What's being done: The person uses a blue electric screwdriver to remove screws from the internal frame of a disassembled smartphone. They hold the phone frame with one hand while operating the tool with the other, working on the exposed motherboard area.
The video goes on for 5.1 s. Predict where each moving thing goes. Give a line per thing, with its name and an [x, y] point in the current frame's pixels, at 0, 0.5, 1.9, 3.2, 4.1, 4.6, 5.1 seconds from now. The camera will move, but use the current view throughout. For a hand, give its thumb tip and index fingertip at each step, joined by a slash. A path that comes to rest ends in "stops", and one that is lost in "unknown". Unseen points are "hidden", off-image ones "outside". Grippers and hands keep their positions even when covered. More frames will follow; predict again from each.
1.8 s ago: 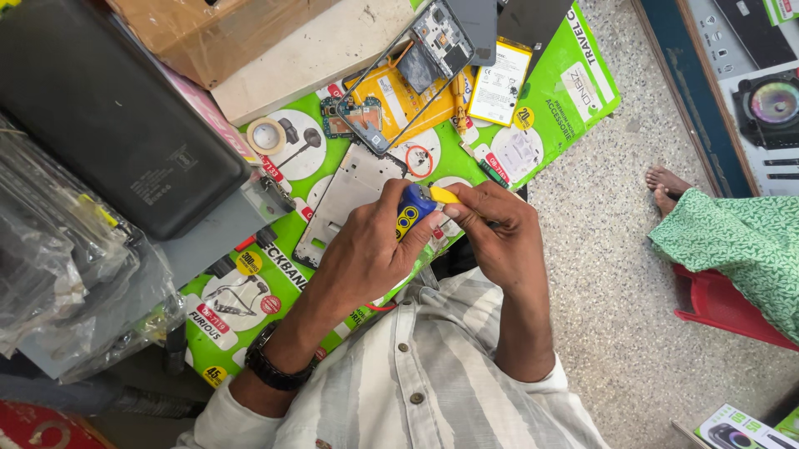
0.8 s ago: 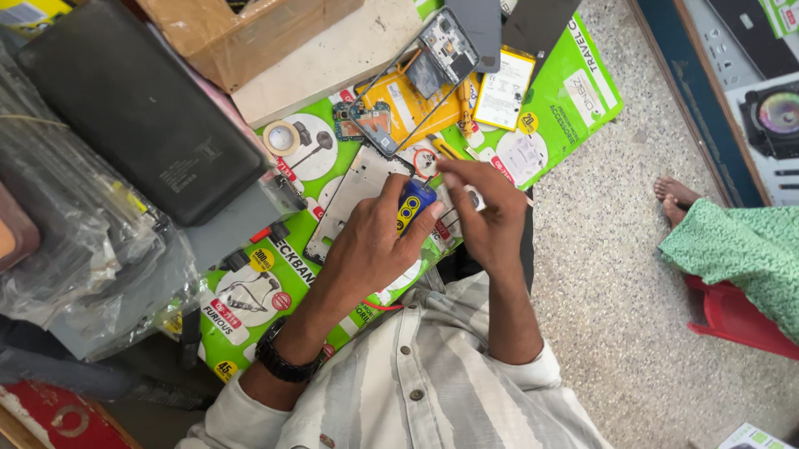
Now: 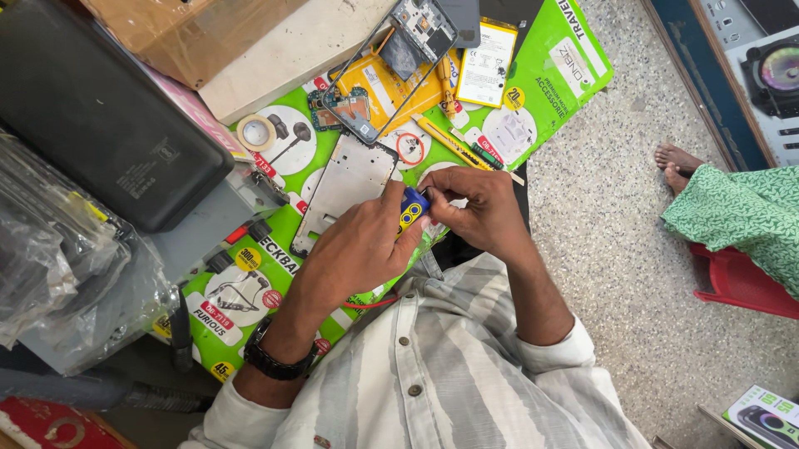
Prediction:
blue electric screwdriver: [408, 216] [407, 222] [410, 186] [465, 135] [458, 127] [377, 178] [381, 172]
gray smartphone frame: [391, 66] [391, 66] [391, 66] [372, 87] [354, 60] [377, 72] [383, 90]
left hand: [425, 222]/[397, 186] [422, 231]/[399, 210] [370, 167]/[354, 131] [280, 87]/[294, 86] [321, 97]/[348, 96] [332, 102]/[348, 97] [333, 109]/[351, 103]
right hand: [430, 194]/[426, 184] [436, 197]/[430, 195] [392, 201]/[397, 151] [456, 113]/[454, 98] [471, 88]/[467, 90] [372, 171]/[355, 158] [373, 159]/[362, 149]

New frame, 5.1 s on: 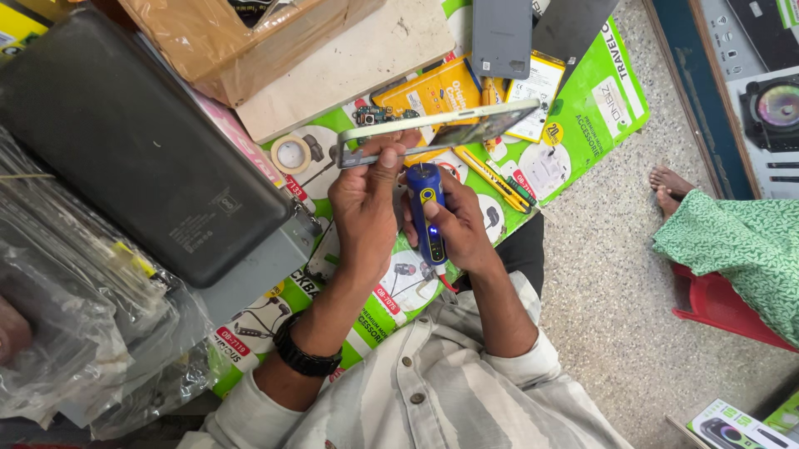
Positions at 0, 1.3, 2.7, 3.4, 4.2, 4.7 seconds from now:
blue electric screwdriver: [428, 213] [428, 207] [432, 205] [421, 206] [438, 199] [432, 209]
gray smartphone frame: [437, 132] [430, 121] [420, 116] [431, 116] [407, 106] [429, 117]
left hand: [391, 152]/[406, 144] [390, 151]/[407, 144] [381, 150]/[399, 141] [389, 148]/[405, 141] [368, 144]/[388, 137] [387, 150]/[403, 142]
right hand: [425, 204]/[406, 185] [424, 195]/[410, 176] [430, 189]/[414, 169] [412, 194]/[402, 174] [442, 180]/[421, 164] [432, 199]/[414, 184]

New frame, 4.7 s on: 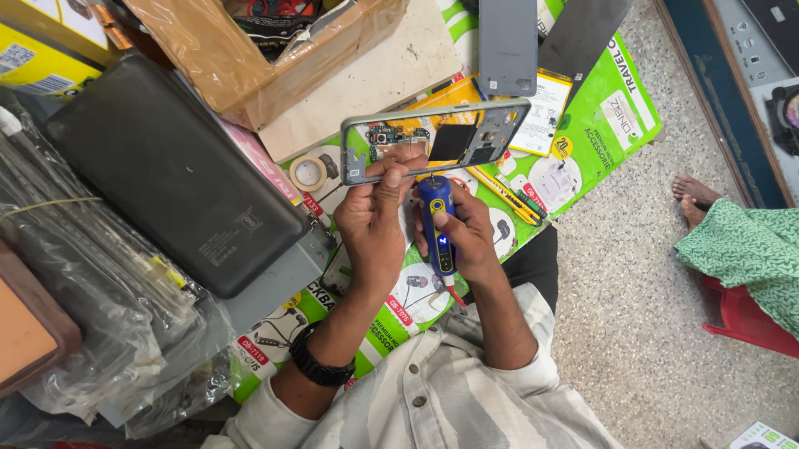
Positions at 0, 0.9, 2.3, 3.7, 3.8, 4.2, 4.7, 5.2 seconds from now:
right hand: [439, 216]/[422, 203] [440, 214]/[421, 202] [440, 213]/[423, 194] [438, 211]/[421, 191] [442, 208]/[425, 192] [457, 210]/[430, 193] stops

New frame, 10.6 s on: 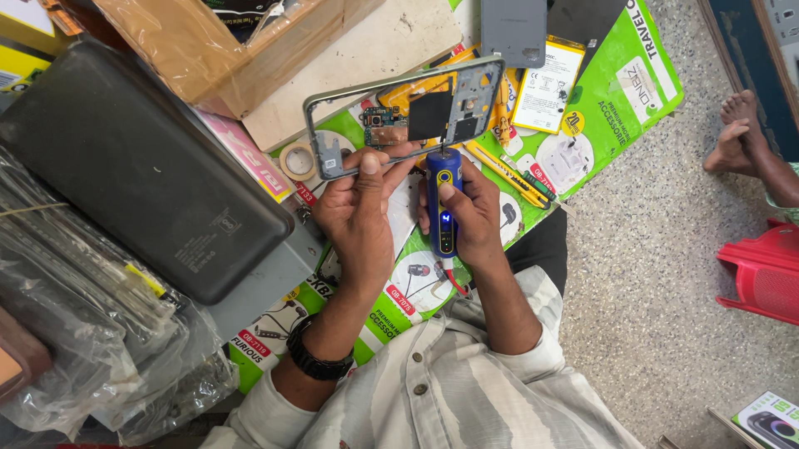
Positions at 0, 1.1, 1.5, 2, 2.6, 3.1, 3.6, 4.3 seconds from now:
gray smartphone frame: [406, 116] [410, 124] [400, 119] [397, 118] [409, 124] [403, 123] [403, 123] [390, 120]
right hand: [443, 189]/[425, 171] [428, 195]/[415, 175] [450, 184]/[432, 167] [452, 200]/[427, 176] [443, 194]/[424, 175] stops

